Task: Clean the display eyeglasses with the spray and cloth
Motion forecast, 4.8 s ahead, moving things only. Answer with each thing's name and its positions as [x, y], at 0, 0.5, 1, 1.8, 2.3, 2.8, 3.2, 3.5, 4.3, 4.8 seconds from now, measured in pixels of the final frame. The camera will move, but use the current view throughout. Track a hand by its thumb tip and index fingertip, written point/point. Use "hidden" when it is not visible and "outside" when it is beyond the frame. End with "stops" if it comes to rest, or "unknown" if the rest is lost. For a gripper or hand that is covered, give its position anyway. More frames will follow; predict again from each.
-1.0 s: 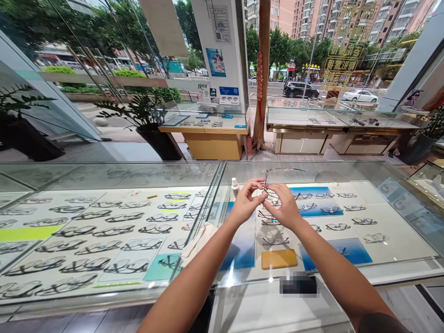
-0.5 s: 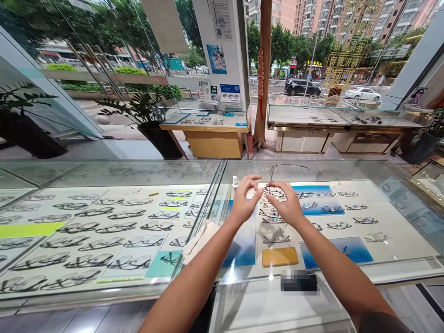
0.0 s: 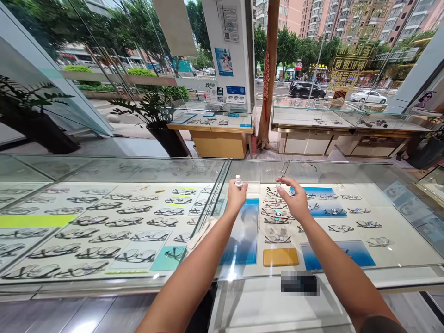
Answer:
thin metal-frame eyeglasses: [283, 179] [277, 181] [264, 189] [272, 184] [269, 188] [274, 190] [274, 192] [274, 192] [275, 189] [285, 178]
small white spray bottle: [239, 184] [246, 180] [251, 191] [254, 196] [248, 191] [183, 183] [155, 206] [156, 207] [156, 211] [156, 211]
beige cleaning cloth: [199, 236] [199, 236] [199, 236] [199, 236] [199, 236] [199, 236] [199, 236] [199, 236] [213, 217] [257, 187]
left hand: [245, 183]/[240, 184] [250, 175]/[251, 181] [252, 179]/[251, 200] [264, 188]/[253, 204] [255, 181]/[251, 197] [195, 192]/[190, 183] [168, 211]/[155, 201] [163, 208]/[140, 200] [223, 210]/[215, 217] [251, 172]/[241, 178]
right hand: [277, 187]/[276, 180] [274, 191]/[272, 186] [265, 204]/[260, 201] [273, 195]/[267, 190] [271, 202]/[265, 197] [295, 197]/[283, 193] [295, 196]/[284, 192] [295, 196]/[285, 192] [295, 197]/[283, 193] [286, 183]/[281, 179]

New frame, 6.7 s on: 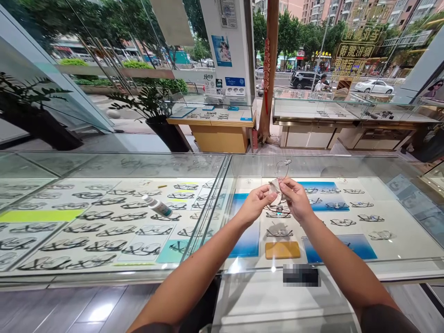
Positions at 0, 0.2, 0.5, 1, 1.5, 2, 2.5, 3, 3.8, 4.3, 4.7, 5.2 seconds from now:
thin metal-frame eyeglasses: [282, 179] [281, 180] [281, 179] [281, 179] [280, 178] [279, 178] [278, 180] [278, 180] [265, 182] stops
beige cleaning cloth: [273, 189] [275, 189] [276, 189] [275, 190] [273, 192] [272, 194] [271, 194] [271, 194] [268, 182] [267, 187] [268, 189] [265, 185]
left hand: [279, 193]/[280, 193] [279, 196]/[280, 190] [281, 194]/[280, 196] [277, 191]/[283, 184] [278, 194]/[280, 183] [280, 196]/[281, 185] [276, 188]/[281, 193] [279, 193]/[278, 198] [260, 177]/[268, 184] [274, 193]/[268, 190] [266, 184]/[263, 191] [270, 189]/[265, 186]
right hand: [279, 184]/[278, 186] [279, 184]/[279, 188] [280, 183]/[280, 187] [281, 184]/[280, 186] [279, 184]/[279, 187] [278, 183]/[277, 185] [277, 185]/[274, 184] [277, 185]/[273, 187] [269, 192]/[268, 196] [268, 195]/[263, 196] [264, 198]/[263, 202] [266, 198]/[263, 202]

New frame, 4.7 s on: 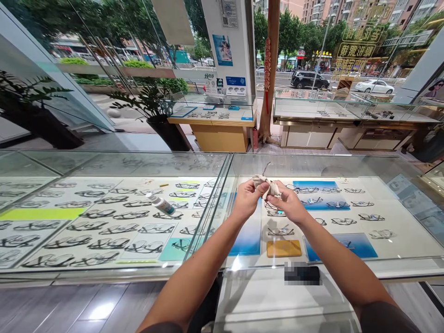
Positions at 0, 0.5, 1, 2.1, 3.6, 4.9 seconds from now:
thin metal-frame eyeglasses: [265, 183] [266, 183] [280, 176] [271, 182] [290, 159] [292, 129]
beige cleaning cloth: [271, 188] [268, 184] [248, 175] hidden hidden [243, 185]
left hand: [269, 182]/[265, 190] [273, 188]/[267, 185] [247, 165]/[249, 171] [274, 187]/[271, 164] [283, 167]/[286, 148] [271, 135]/[257, 112]
right hand: [266, 196]/[265, 200] [269, 196]/[266, 200] [284, 184]/[282, 189] [278, 185]/[282, 191] [297, 159]/[301, 172] [306, 143]/[316, 121]

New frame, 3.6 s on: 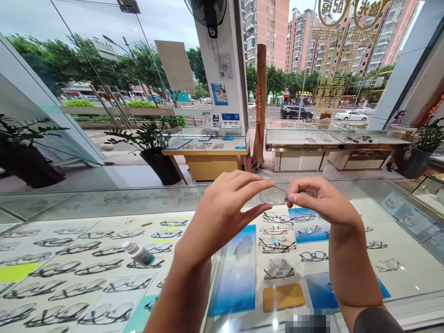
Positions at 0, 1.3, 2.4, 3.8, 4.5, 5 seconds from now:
thin metal-frame eyeglasses: [279, 195] [278, 168] [276, 161] [271, 161] stops
left hand: [273, 204]/[274, 185] [259, 175]/[246, 154] [254, 170]/[240, 158] [253, 169]/[236, 153] [259, 173]/[236, 154] [260, 171]/[237, 157]
right hand: [285, 196]/[291, 207] [292, 181]/[299, 160] [299, 177]/[306, 150] [308, 169]/[307, 159] [307, 165]/[302, 158] [305, 165]/[300, 156]

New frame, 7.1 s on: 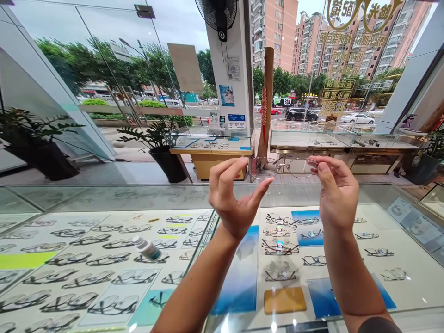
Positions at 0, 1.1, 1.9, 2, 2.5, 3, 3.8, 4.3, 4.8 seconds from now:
thin metal-frame eyeglasses: [279, 167] [280, 170] [287, 181] [286, 191] [292, 188] [286, 234] [280, 258] stops
red-frame eyeglasses: [280, 249] [280, 249] [280, 249] [280, 249] [280, 249] [280, 249] [280, 249] [280, 249] [274, 238]
left hand: [271, 177]/[247, 160] [271, 180]/[247, 159] [265, 177]/[262, 164] [269, 179]/[272, 171] [275, 173]/[285, 183] [248, 200]/[247, 202] [265, 223]/[266, 227] [259, 208]/[245, 228] [264, 214]/[249, 225]
right hand: [318, 162]/[315, 159] [316, 164]/[313, 165] [289, 188]/[287, 162] [285, 194]/[280, 170] [292, 192]/[289, 181] [287, 232]/[287, 235] [284, 257]/[286, 259] [282, 245]/[283, 252] [280, 229]/[283, 241]

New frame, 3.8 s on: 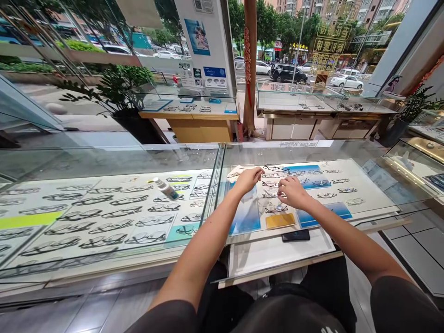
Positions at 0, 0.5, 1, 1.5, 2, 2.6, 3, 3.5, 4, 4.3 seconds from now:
red-frame eyeglasses: [271, 185] [271, 185] [271, 177] [259, 162] [256, 162] [262, 166] [262, 168] [266, 166] [267, 159] [270, 157]
left hand: [262, 172]/[263, 176] [256, 159]/[245, 176] [261, 164]/[248, 174] [259, 164]/[250, 172] [256, 162]/[253, 168] [260, 168]/[258, 169] [262, 172]/[257, 171] [248, 165]/[247, 161] [241, 161]/[234, 153] [263, 174]/[264, 167]
right hand: [279, 194]/[279, 197] [277, 186]/[277, 192] [275, 175]/[277, 184] [262, 171]/[253, 168] [266, 160]/[263, 166] [263, 169]/[265, 172] [262, 169]/[265, 172] [269, 168]/[270, 170] [270, 160]/[273, 165] [273, 157]/[274, 162]

